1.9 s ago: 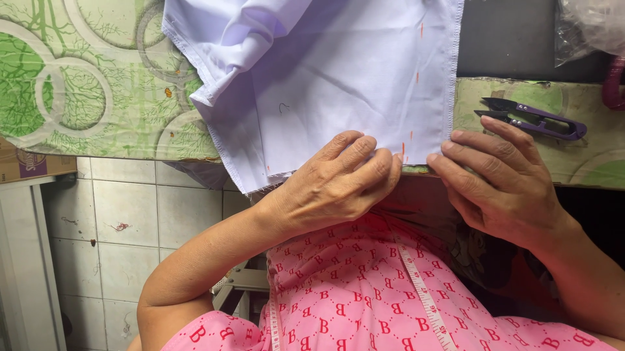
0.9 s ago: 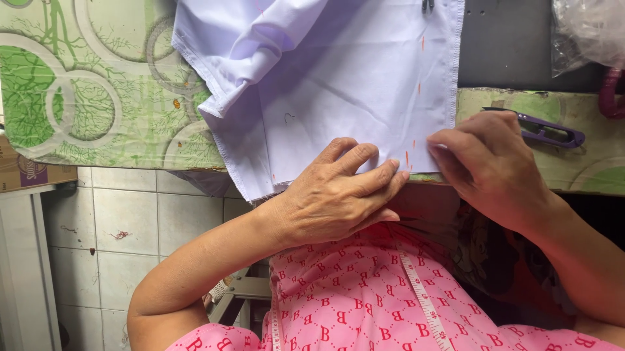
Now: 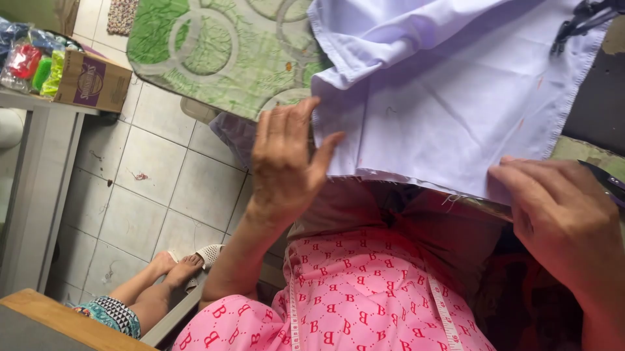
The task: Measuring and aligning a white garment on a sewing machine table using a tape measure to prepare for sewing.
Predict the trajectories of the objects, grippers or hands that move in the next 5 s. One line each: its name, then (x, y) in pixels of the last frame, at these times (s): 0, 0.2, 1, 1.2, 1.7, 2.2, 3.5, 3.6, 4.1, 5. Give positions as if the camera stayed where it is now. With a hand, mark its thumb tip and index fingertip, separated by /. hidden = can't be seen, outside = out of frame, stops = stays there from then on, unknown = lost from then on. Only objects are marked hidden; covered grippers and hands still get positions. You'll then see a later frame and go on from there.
pale lavender-white garment: (444, 88) (445, 86) (435, 91) (434, 93) (431, 92) (430, 90) stops
left hand: (340, 131)/(316, 101) (326, 122)/(323, 101) (356, 179)/(360, 138) (350, 161)/(358, 145) (318, 154)/(324, 146) (310, 175)/(316, 157) (344, 128)/(324, 115) (339, 125)/(320, 113) (309, 122)/(320, 115) (305, 105)/(318, 102)
right hand: (514, 172)/(496, 168) (497, 155)/(491, 145) (500, 157)/(489, 142) (500, 156)/(487, 143) (500, 157)/(489, 145) (498, 154)/(485, 145) (491, 156)/(475, 146) (492, 155)/(475, 146) (490, 160)/(457, 154) (493, 159)/(460, 150)

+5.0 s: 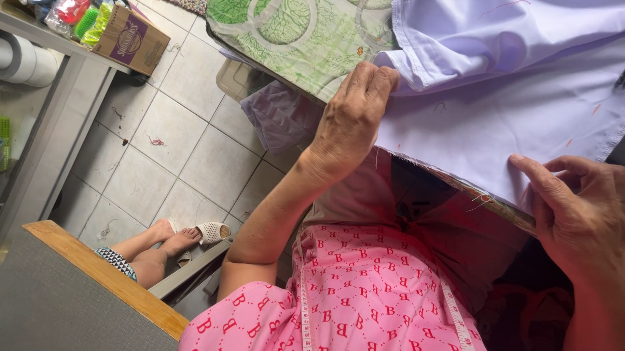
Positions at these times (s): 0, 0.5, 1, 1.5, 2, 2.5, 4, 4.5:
pale lavender-white garment: (506, 90) (503, 90) (503, 91) (496, 86) (492, 89) (479, 117) (475, 132) (453, 135)
left hand: (375, 88)/(392, 86) (380, 136)/(383, 135) (371, 116)/(382, 113) (356, 125)/(364, 123) (359, 122)/(360, 128) (372, 122)/(379, 123) (371, 121)/(376, 123) (363, 129)/(368, 130)
right hand: (544, 174)/(514, 160) (540, 190)/(532, 174) (532, 226)/(537, 205) (531, 226)/(536, 218) (527, 222)/(540, 217) (532, 222)/(546, 217) (486, 279)/(493, 275) (329, 256)/(313, 239)

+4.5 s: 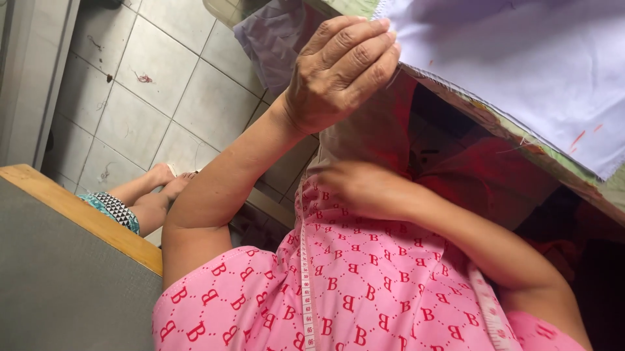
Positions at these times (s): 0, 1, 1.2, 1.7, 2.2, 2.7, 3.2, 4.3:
pale lavender-white garment: (522, 59) (490, 55) (484, 48) (461, 47) (507, 14) (580, 4) outside outside
tape measure with red markings: (306, 273) (388, 279) (380, 279) (385, 273) (367, 262) (376, 240) (352, 200) (378, 125)
left hand: (393, 51)/(399, 52) (382, 52)/(389, 55) (381, 55)/(390, 56) (379, 54)/(387, 58) (383, 57)/(387, 53) (396, 55)/(399, 54) (385, 53)/(395, 50) (382, 52)/(386, 56)
right hand: (335, 207)/(319, 188) (396, 176)/(391, 170) (345, 152)/(339, 143) (420, 175)/(395, 165) (338, 156)/(343, 158) (411, 174)/(415, 149) (461, 97)/(448, 84) (449, 64)/(447, 55)

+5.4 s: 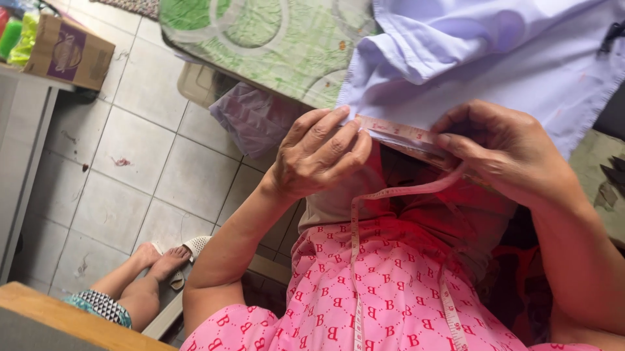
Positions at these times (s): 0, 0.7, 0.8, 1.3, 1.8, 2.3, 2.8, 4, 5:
pale lavender-white garment: (483, 66) (475, 80) (472, 80) (467, 83) (484, 80) (469, 75) (467, 72) (471, 71) (486, 74)
tape measure with red markings: (405, 191) (552, 179) (543, 176) (542, 172) (522, 178) (510, 179) (506, 177) (504, 170) (518, 166)
left hand: (362, 132)/(367, 137) (369, 118)/(378, 125) (370, 117)/(379, 124) (368, 114)/(378, 121) (367, 124)/(375, 125) (360, 124)/(369, 126) (358, 128)/(366, 126) (359, 128)/(365, 126) (368, 122)/(380, 121)
right hand: (441, 142)/(437, 134) (550, 185)/(553, 180) (546, 186)/(549, 181) (546, 183)/(550, 180) (539, 191)/(540, 189) (538, 196)/(537, 192) (541, 188)/(535, 188) (549, 184)/(534, 181) (547, 184)/(530, 181)

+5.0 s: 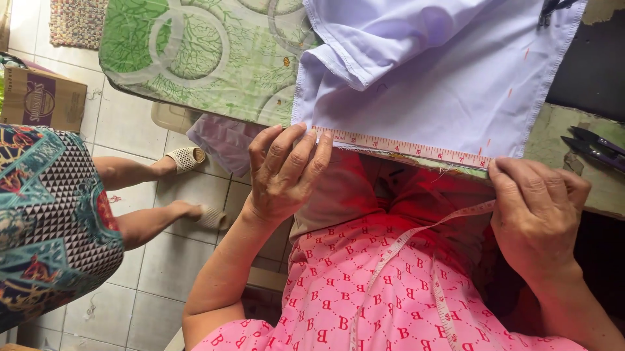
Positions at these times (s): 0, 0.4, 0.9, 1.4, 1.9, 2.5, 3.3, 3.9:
pale lavender-white garment: (430, 70) (426, 72) (430, 66) outside stops
tape measure with red markings: (469, 160) (473, 160) (458, 161) (463, 156) (483, 160) (494, 165) (478, 163) (486, 160)
left hand: (317, 140)/(329, 136) (318, 138)/(330, 137) (314, 144)/(324, 136) (417, 173)/(431, 145) (481, 187)/(489, 164) (454, 154)/(474, 161) (446, 152)/(461, 160) (461, 150)/(468, 155)
right hand: (504, 170)/(489, 168) (512, 173)/(485, 163) (502, 171)/(476, 168) (502, 174)/(480, 164) (504, 182)/(490, 168) outside outside outside

